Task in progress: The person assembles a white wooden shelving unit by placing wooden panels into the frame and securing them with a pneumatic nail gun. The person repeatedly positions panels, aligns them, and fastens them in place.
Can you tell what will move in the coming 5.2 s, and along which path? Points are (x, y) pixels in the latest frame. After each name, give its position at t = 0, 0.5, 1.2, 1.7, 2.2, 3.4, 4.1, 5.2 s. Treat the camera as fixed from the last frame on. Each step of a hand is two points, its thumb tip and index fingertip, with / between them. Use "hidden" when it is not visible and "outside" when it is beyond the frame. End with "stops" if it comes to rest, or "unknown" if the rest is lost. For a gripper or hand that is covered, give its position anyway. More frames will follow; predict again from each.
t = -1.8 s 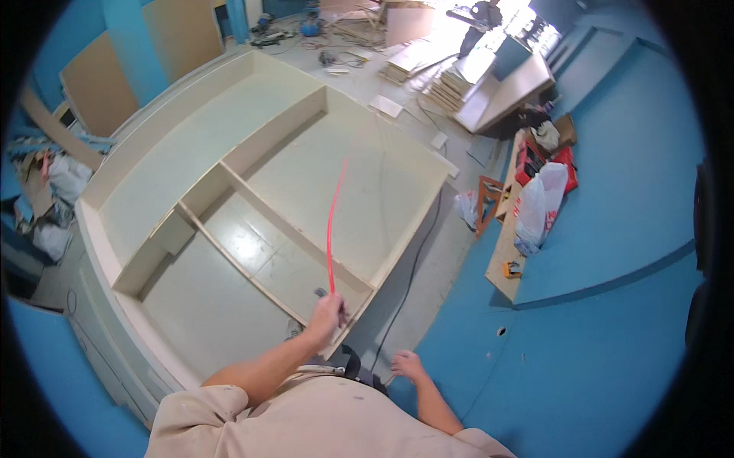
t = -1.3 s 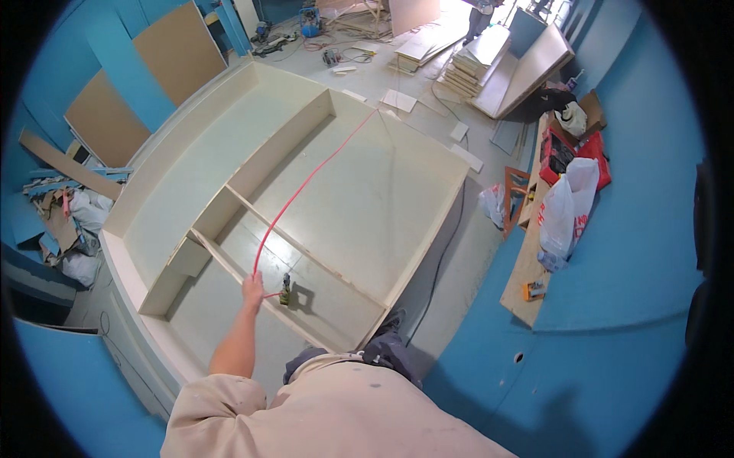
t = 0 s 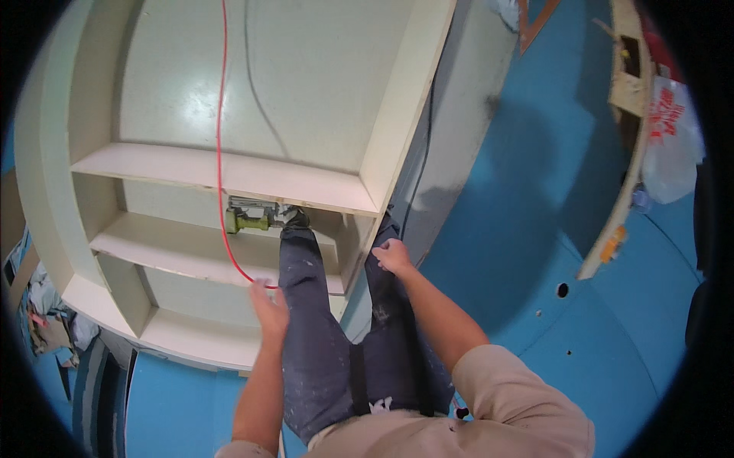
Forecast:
red air hose: (219, 149) (216, 179) stops
small plywood spacer board: (342, 238) (345, 248) (347, 244) (320, 256) (317, 275) (377, 153) (378, 154) (337, 115)
left hand: (277, 290)/(269, 283) (353, 273)/(338, 260) (346, 276)/(341, 272) (330, 278)/(323, 275) (366, 333)/(358, 317) (355, 305)/(356, 302) (353, 298)/(350, 294) (212, 288)/(215, 287)
right hand: (375, 250)/(381, 252) (355, 252)/(363, 254) (345, 239)/(354, 239) (300, 246)/(304, 240) (334, 311)/(328, 293) (379, 167)/(384, 166) (367, 187)/(369, 181) (432, 216)/(433, 222)

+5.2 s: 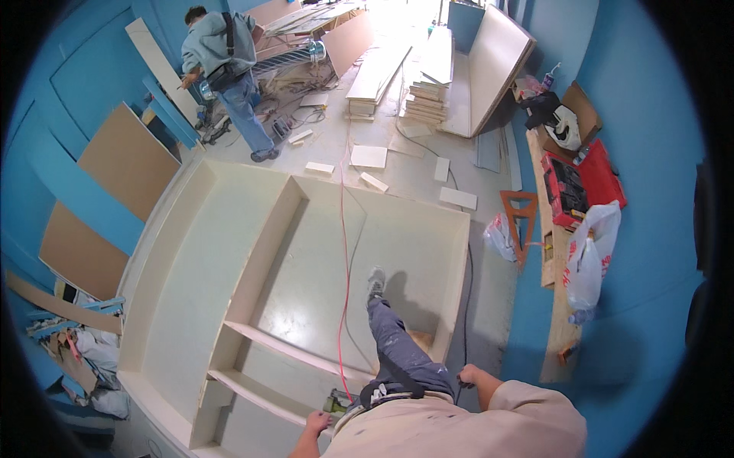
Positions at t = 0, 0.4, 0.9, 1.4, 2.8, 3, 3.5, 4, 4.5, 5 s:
left hand: (329, 415)/(329, 417) (303, 299)/(305, 303) (332, 292)/(330, 300) (338, 135)/(337, 140) (354, 105)/(354, 110) (350, 78)/(350, 81) (347, 97)/(347, 101) (364, 82)/(365, 85) (354, 79)/(354, 82) (355, 86)/(355, 89)
right hand: (458, 378)/(459, 382) (442, 271)/(444, 273) (401, 183)/(399, 188) (460, 166)/(459, 168) (426, 84)/(427, 84) (424, 74)/(427, 77) (392, 56)/(391, 59) stops

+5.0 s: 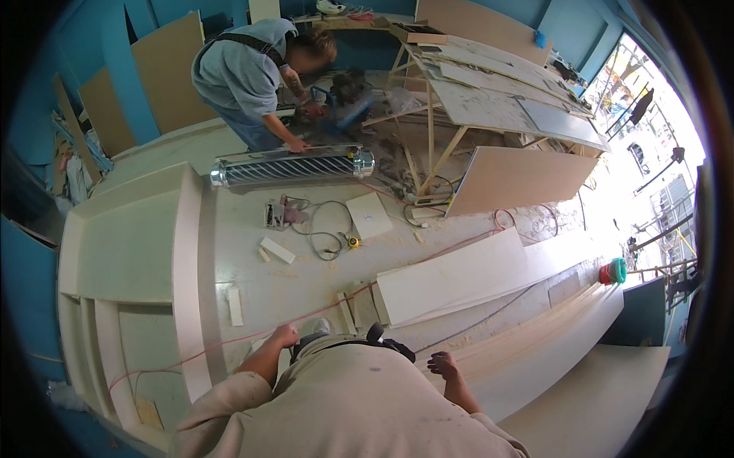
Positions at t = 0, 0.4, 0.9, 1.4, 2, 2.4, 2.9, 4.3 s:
long white wooden panel: hidden hidden hidden hidden hidden (412, 269) (508, 269) (547, 320)
long white wooden panel: (455, 276) (455, 276) (455, 276) (455, 276) (418, 289) (436, 288) (468, 257) (545, 311)
left hand: (299, 337)/(295, 339) (298, 335)/(297, 338) (317, 329)/(316, 332) (377, 340)/(375, 341) (386, 279)/(377, 271) (388, 293)/(381, 292) (379, 273)/(371, 266) (543, 301)/(553, 274)
right hand: (433, 357)/(431, 355) (430, 361)/(429, 358) (441, 366)/(439, 365) (418, 348)/(414, 349) (407, 315)/(405, 318) (411, 329)/(412, 333) (397, 333)/(387, 339) (554, 351)/(565, 337)

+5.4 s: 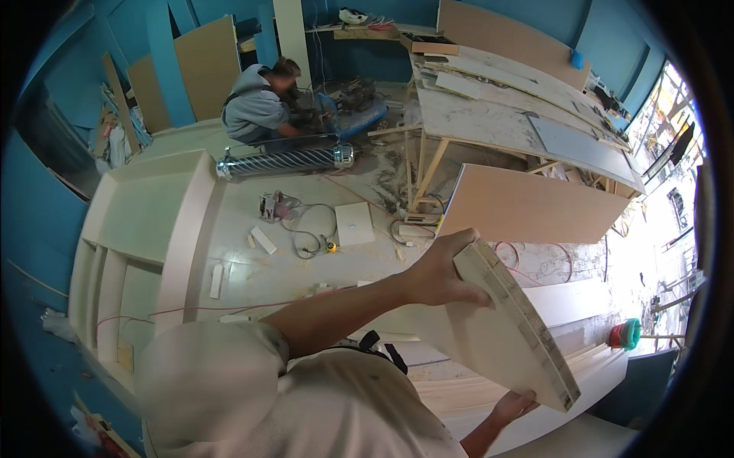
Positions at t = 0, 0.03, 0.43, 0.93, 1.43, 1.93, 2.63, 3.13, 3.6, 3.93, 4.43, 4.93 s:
long white wooden panel: (487, 332) (490, 331) (494, 319) (494, 316) (473, 309) (439, 293) (156, 234) (90, 230) (67, 287) (57, 336) (66, 379) (88, 435)
long white wooden panel: (528, 321) (529, 317) (534, 302) (537, 301) (511, 297) (491, 254) (180, 187) (87, 227) (66, 289) (57, 339) (87, 398) hidden
left hand: (478, 303)/(477, 250) (481, 300)/(480, 248) (486, 279)/(486, 231) (479, 273)/(480, 237) (449, 255)/(451, 223) (358, 246)/(357, 211) (98, 253)/(100, 249) (73, 257)/(73, 261) (67, 341)/(74, 357) (64, 380)/(75, 396) (75, 414)/(85, 426) unknown
right hand: (530, 386)/(540, 379) (531, 386)/(541, 379) (538, 378)/(544, 371) (541, 376)/(544, 367) (526, 380)/(537, 367) (542, 333)/(551, 323) (231, 187)/(235, 152) (108, 184)/(110, 185) (66, 244)/(69, 248) (50, 294)/(53, 299) (56, 361)/(56, 366) unknown

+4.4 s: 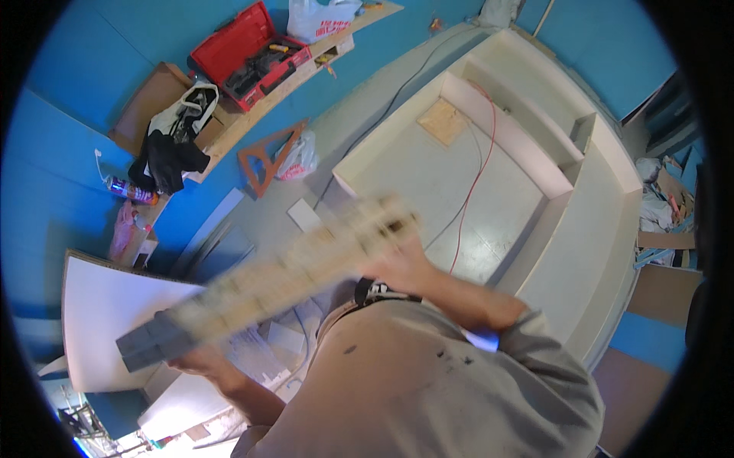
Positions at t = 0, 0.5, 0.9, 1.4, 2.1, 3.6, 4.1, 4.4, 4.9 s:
long white wooden panel: (281, 292) (200, 156) (216, 115) (269, 54) (268, 42) outside outside outside (620, 81)
long white wooden panel: (264, 273) (160, 178) (226, 140) (278, 75) (249, 46) (260, 77) stops
left hand: (174, 324)/(164, 327) (128, 250)/(135, 254) (178, 185)/(180, 193) (224, 84)/(229, 90) (228, 57)/(225, 60) outside outside outside (597, 26)/(602, 32)
right hand: (342, 267)/(340, 219) (199, 102)/(202, 104) (225, 64)/(226, 63) (299, 17)/(300, 22) (289, 21)/(301, 12) (483, 97)/(484, 101) outside/(532, 1) (581, 44)/(605, 67) (572, 93)/(578, 104)

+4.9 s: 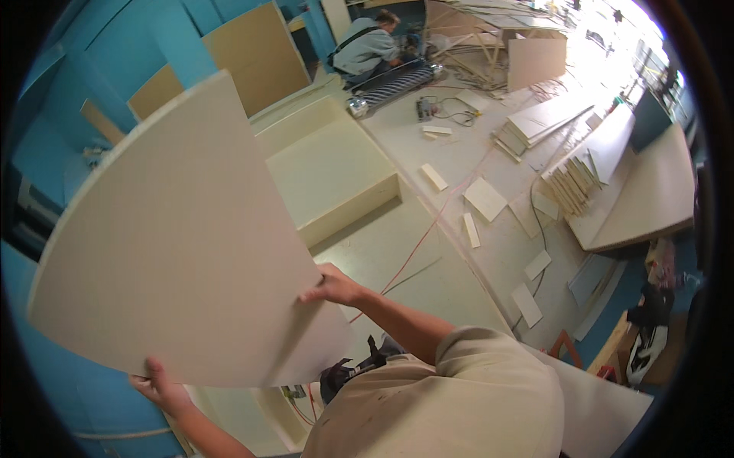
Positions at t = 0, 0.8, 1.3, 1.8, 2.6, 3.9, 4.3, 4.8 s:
red air hose: (411, 254) (411, 254) (411, 254) (367, 332) (254, 255) (290, 235) stops
long white wooden panel: (195, 263) (318, 329) (334, 325) (397, 247) (293, 275) (302, 301) (323, 307) (344, 309)
left hand: (150, 359)/(143, 347) (276, 330)/(266, 325) (289, 344)/(283, 332) (322, 365)/(317, 360) (212, 278)/(216, 281) (258, 278)/(252, 276) (272, 279)/(267, 277) (246, 261)/(240, 250)
right hand: (301, 302)/(294, 287) (396, 325)/(396, 320) (396, 316)/(391, 308) (406, 279)/(414, 269) (310, 305)/(314, 296) (306, 317)/(307, 318) (344, 334)/(346, 333) (362, 329)/(363, 329)

